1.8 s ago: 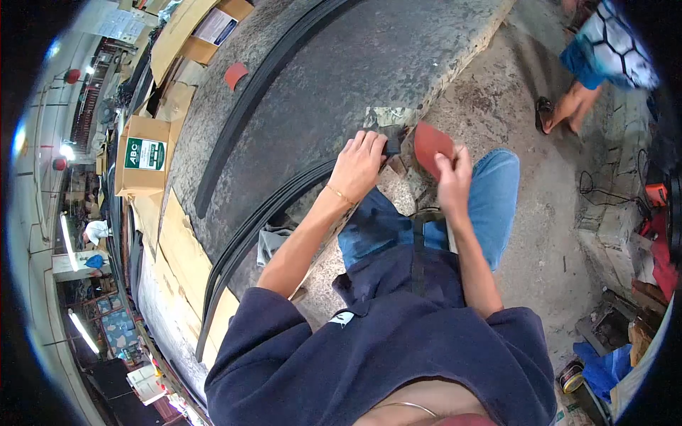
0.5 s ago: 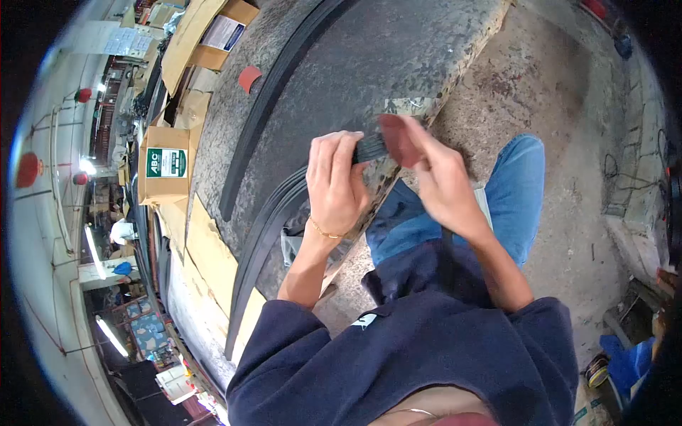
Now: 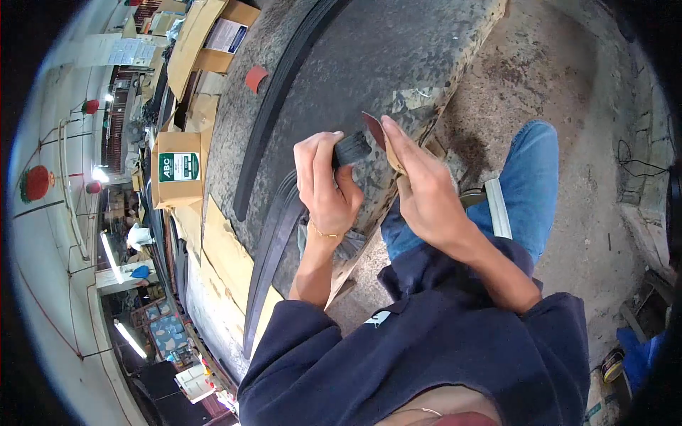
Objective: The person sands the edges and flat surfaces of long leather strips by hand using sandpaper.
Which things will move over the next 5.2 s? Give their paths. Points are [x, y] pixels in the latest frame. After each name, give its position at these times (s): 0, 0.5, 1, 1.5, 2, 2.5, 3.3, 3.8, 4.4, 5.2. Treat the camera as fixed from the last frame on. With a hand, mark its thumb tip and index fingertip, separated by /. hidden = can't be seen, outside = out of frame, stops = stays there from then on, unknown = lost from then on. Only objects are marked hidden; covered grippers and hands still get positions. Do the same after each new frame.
narrow bundle of black leather strips: [279, 218] [283, 208] [287, 206] [283, 213] [289, 205] [289, 207] [288, 207] [288, 208] [286, 212] [287, 206]
red sandpaper with pale yellow backing: [382, 138] [382, 160] [406, 148] [450, 129] [485, 142] [483, 146] [485, 147] [456, 152] [425, 158] [426, 156]
left hand: [337, 162]/[335, 136] [350, 155]/[349, 127] [373, 156]/[378, 127] [395, 140]/[398, 116] [423, 122]/[403, 115] [421, 117]/[404, 115] [406, 114]/[404, 114] [412, 146]/[409, 128] [412, 150]/[406, 131] [411, 149]/[407, 133]
right hand: [402, 176]/[388, 123] [399, 178]/[378, 131] [426, 173]/[406, 133] [471, 155]/[461, 108] [495, 146]/[492, 121] [493, 149]/[488, 130] [494, 147]/[490, 133] [458, 155]/[455, 144] [438, 170]/[429, 131] [436, 170]/[430, 133]

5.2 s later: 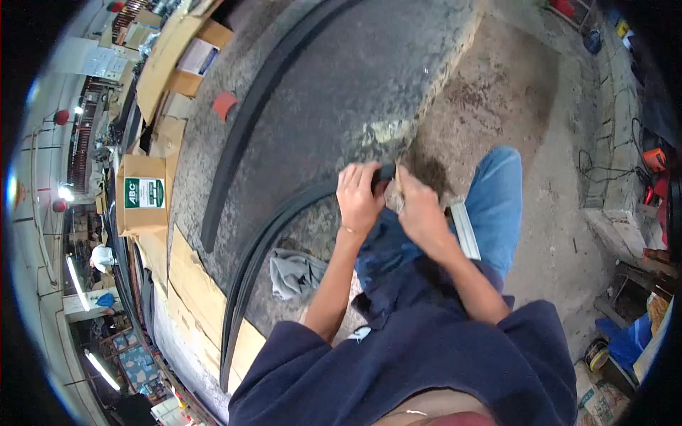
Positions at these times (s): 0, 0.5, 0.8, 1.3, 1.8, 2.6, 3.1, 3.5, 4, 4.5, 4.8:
narrow bundle of black leather strips: [262, 241] [259, 249] [255, 251] [250, 255] [243, 267] [245, 264] [246, 261] [251, 254] [252, 255] [257, 247] [257, 249]
red sandpaper with pale yellow backing: [396, 187] [400, 187] [416, 186] [418, 182] [421, 189] [433, 183] [440, 182] [398, 185] [404, 182] [423, 186] [428, 192]
left hand: [381, 181]/[379, 167] [380, 182]/[376, 165] [385, 180]/[377, 166] [386, 181]/[380, 161] [382, 180]/[398, 167] [387, 185]/[402, 169] [388, 185]/[379, 168] [383, 182]/[374, 166] [382, 181]/[373, 166] [382, 187]/[397, 166] [380, 183]/[400, 170]
right hand: [406, 201]/[400, 165] [413, 201]/[413, 162] [427, 214]/[420, 177] [436, 198]/[426, 162] [438, 191]/[430, 162] [451, 187]/[443, 158] [456, 187]/[448, 159] [412, 204]/[405, 159] [420, 203]/[409, 163] [432, 202]/[428, 168] [435, 200]/[433, 172]

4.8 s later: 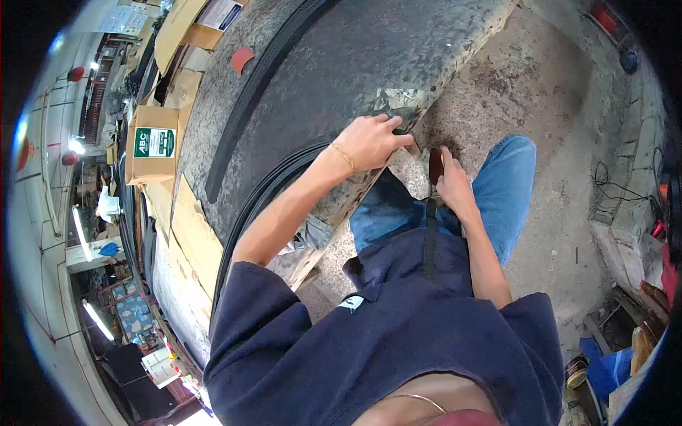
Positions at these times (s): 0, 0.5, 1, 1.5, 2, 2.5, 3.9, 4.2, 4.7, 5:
narrow bundle of black leather strips: [256, 200] [268, 188] [263, 200] [260, 197] [225, 208] [217, 218] [168, 225] [177, 198] [173, 179] [173, 179]
wide bundle of black leather strips: [272, 55] [272, 55] [272, 55] [272, 55] [272, 55] [272, 55] [272, 55] [272, 55] [272, 55] [236, 69]
red sandpaper with pale yellow backing: [436, 166] [435, 165] [438, 165] [439, 166] [443, 165] [455, 152] [413, 54] [413, 54] [413, 54] [388, 59]
left hand: [387, 150]/[409, 139] [382, 152]/[405, 142] [380, 152]/[406, 138] [374, 157]/[396, 141] [334, 96]/[329, 74] [311, 96]/[289, 74] [188, 266]/[189, 277] [195, 236]/[194, 245] [222, 162]/[202, 154] [259, 105]/[241, 99]
right hand: [443, 177]/[445, 147] [448, 178]/[447, 147] [449, 176]/[450, 147] [449, 177]/[449, 146] [448, 173]/[446, 146] [453, 171]/[450, 140] [225, 82]/[221, 71] [228, 76]/[227, 66] [231, 98]/[221, 86] [370, 77]/[370, 52]

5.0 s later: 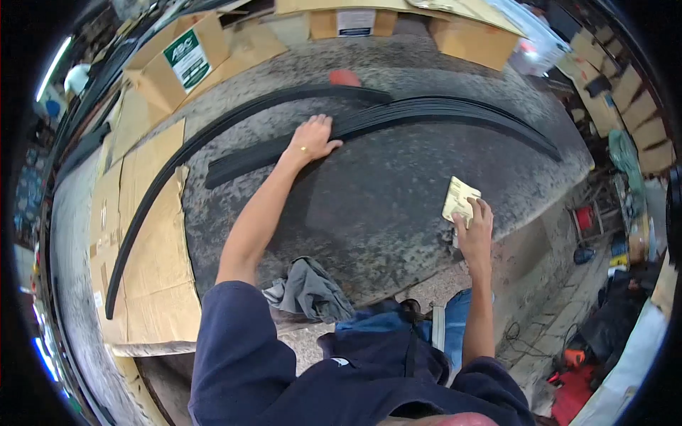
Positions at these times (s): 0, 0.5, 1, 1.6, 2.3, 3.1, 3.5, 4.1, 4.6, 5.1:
wide bundle of black leather strips: [389, 113] [415, 195] [352, 192] [346, 192] [325, 199] [316, 208] [322, 206] [331, 195] [359, 188] [383, 187]
left hand: [340, 144]/[327, 121] [277, 197]/[266, 158] [218, 215]/[203, 188] [313, 210]/[296, 180] [243, 220]/[225, 200] [256, 228]/[233, 213] [254, 231]/[234, 215] [245, 210]/[224, 186] [351, 210]/[331, 177] [351, 206]/[330, 178]
right hand: [459, 215]/[472, 199] [462, 215]/[474, 197] [436, 181]/[446, 156] [399, 189]/[399, 166] [400, 187]/[410, 162] unknown

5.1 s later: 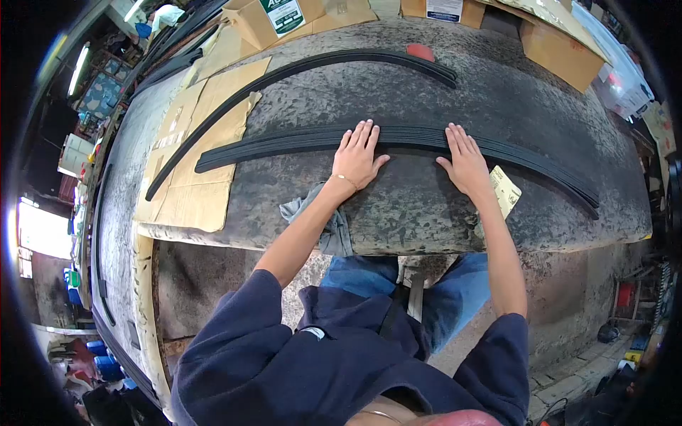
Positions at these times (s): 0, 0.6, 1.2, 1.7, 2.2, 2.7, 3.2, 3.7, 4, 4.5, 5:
wide bundle of black leather strips: [410, 136] [400, 135] [392, 135] [358, 133] [355, 134] [357, 136] [352, 136] [418, 133] [422, 134] [395, 129] [375, 133]
red sandpaper with pale yellow backing: [504, 193] [504, 193] [504, 193] [504, 193] [504, 193] [504, 193] [504, 193] [504, 193] [502, 192] [398, 208] [306, 136]
left hand: [387, 157]/[375, 126] [335, 153]/[318, 130] [292, 157]/[261, 150] [268, 164]/[246, 153] [247, 159]/[238, 136] [260, 162]/[241, 145] [264, 164]/[247, 145] [449, 243]/[457, 213] [509, 228]/[508, 198] [392, 235]/[393, 220] [335, 154]/[319, 124]
right hand: [439, 157]/[450, 129] [442, 154]/[450, 128] [449, 152]/[448, 129] [450, 150]/[448, 128] [452, 152]/[452, 125] [442, 147]/[443, 118] [418, 145]/[418, 114] [373, 145]/[373, 118] [372, 145]/[373, 119] [372, 148]/[374, 120] [336, 148]/[348, 123]

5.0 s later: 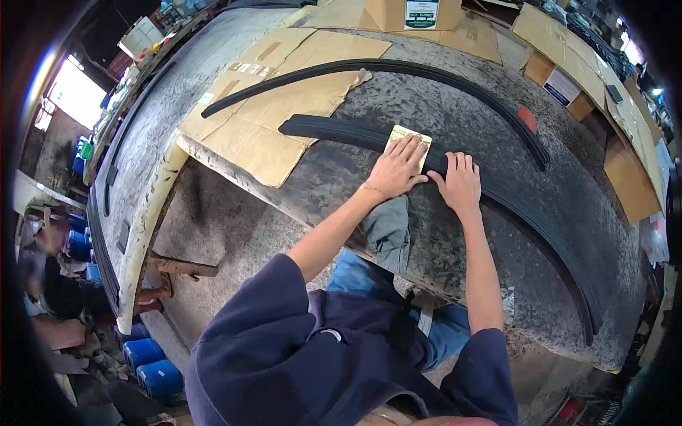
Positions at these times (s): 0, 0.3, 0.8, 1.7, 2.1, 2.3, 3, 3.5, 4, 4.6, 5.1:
wide bundle of black leather strips: [469, 179] [463, 179] [460, 175] [458, 176] [455, 175] [455, 176] [454, 174] [455, 176] [466, 176] [466, 178] [459, 175]
red sandpaper with pale yellow backing: [409, 146] [406, 143] [372, 136] [375, 133] [333, 125] [342, 125] [355, 129] [376, 134] [349, 130] [350, 128] [396, 141]
left hand: [427, 177]/[427, 143] [410, 164]/[420, 141] [374, 152]/[384, 135] [367, 147]/[371, 129] [334, 140]/[339, 125] [345, 139]/[350, 125] [350, 148]/[357, 134] [375, 156]/[380, 140] [359, 140]/[359, 131] [370, 138]/[367, 130] [392, 157]/[400, 127]
right hand: [429, 172]/[450, 155] [432, 171]/[452, 155] [430, 172]/[450, 154] [429, 172]/[449, 154] [428, 171]/[448, 153] [430, 169]/[451, 152] [431, 174]/[450, 158] [432, 174]/[448, 152] [412, 179]/[424, 151] [451, 185]/[478, 163] [422, 170]/[438, 150]

